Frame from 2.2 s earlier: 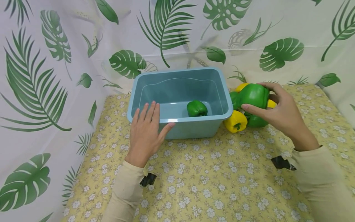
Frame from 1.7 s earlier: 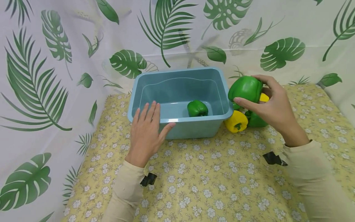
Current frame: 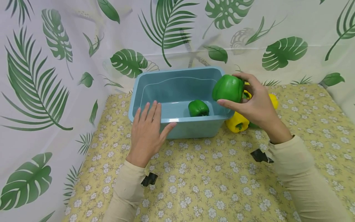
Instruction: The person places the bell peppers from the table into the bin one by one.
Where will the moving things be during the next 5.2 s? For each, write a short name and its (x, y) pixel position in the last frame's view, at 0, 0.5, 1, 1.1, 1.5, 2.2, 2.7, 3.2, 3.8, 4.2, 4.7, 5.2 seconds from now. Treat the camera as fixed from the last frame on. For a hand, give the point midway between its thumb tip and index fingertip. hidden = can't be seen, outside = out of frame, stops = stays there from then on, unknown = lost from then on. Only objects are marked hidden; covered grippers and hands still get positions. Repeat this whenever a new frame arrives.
green bell pepper: (229, 90) (227, 90) (195, 104) stops
right hand: (228, 90) (226, 90) (230, 87) (231, 87) (236, 87) (248, 89) (253, 94) (255, 99) (257, 104) (257, 106) (256, 108) (256, 109)

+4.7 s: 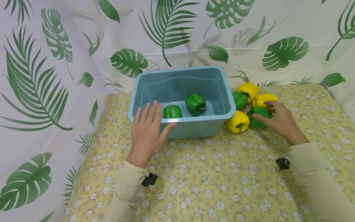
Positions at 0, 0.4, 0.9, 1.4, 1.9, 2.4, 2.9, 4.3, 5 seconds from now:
right hand: (257, 108) (257, 110) (257, 112) (258, 113) (258, 115) (258, 116) (258, 117) (260, 120) (265, 114)

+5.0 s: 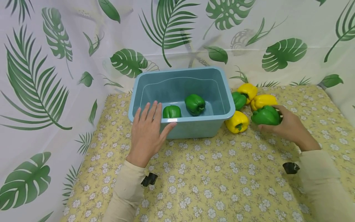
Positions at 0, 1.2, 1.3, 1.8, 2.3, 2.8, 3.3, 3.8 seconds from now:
green bell pepper: (266, 117) (263, 101) (262, 100) (259, 94) (256, 89) (251, 86) (242, 86) (237, 87)
right hand: (264, 115) (259, 101) (259, 100) (257, 96) (254, 90) (250, 88) (242, 89) (237, 90)

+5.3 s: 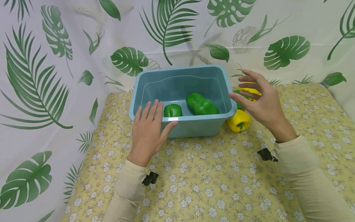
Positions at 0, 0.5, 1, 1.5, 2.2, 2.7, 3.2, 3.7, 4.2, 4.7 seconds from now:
right hand: (237, 87) (241, 86) (246, 86) (246, 92) (244, 99) (243, 103) (240, 108) (237, 111) (237, 113) (236, 115)

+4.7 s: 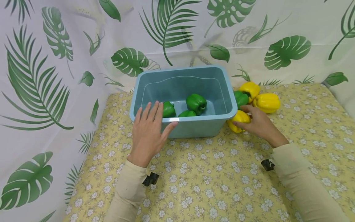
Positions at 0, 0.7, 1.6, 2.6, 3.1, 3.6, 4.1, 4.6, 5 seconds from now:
yellow bell pepper: (239, 121) (238, 120) (238, 119) (238, 120) (238, 120) (238, 120) (242, 117) (246, 113) (250, 108)
right hand: (237, 115) (236, 117) (234, 118) (236, 119) (235, 119) (236, 119) (238, 117) (243, 112) (246, 107)

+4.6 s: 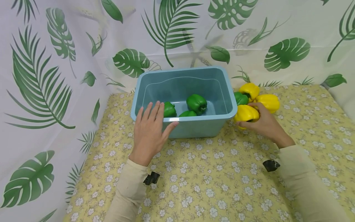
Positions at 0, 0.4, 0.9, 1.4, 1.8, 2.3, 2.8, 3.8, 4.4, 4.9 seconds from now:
yellow bell pepper: (246, 114) (249, 108) (252, 102) (253, 96) (254, 94) (252, 90) (252, 87) (245, 86) (241, 87) (239, 88)
right hand: (243, 113) (246, 107) (249, 102) (250, 98) (250, 94) (250, 91) (249, 88) (243, 88) (239, 89) (236, 90)

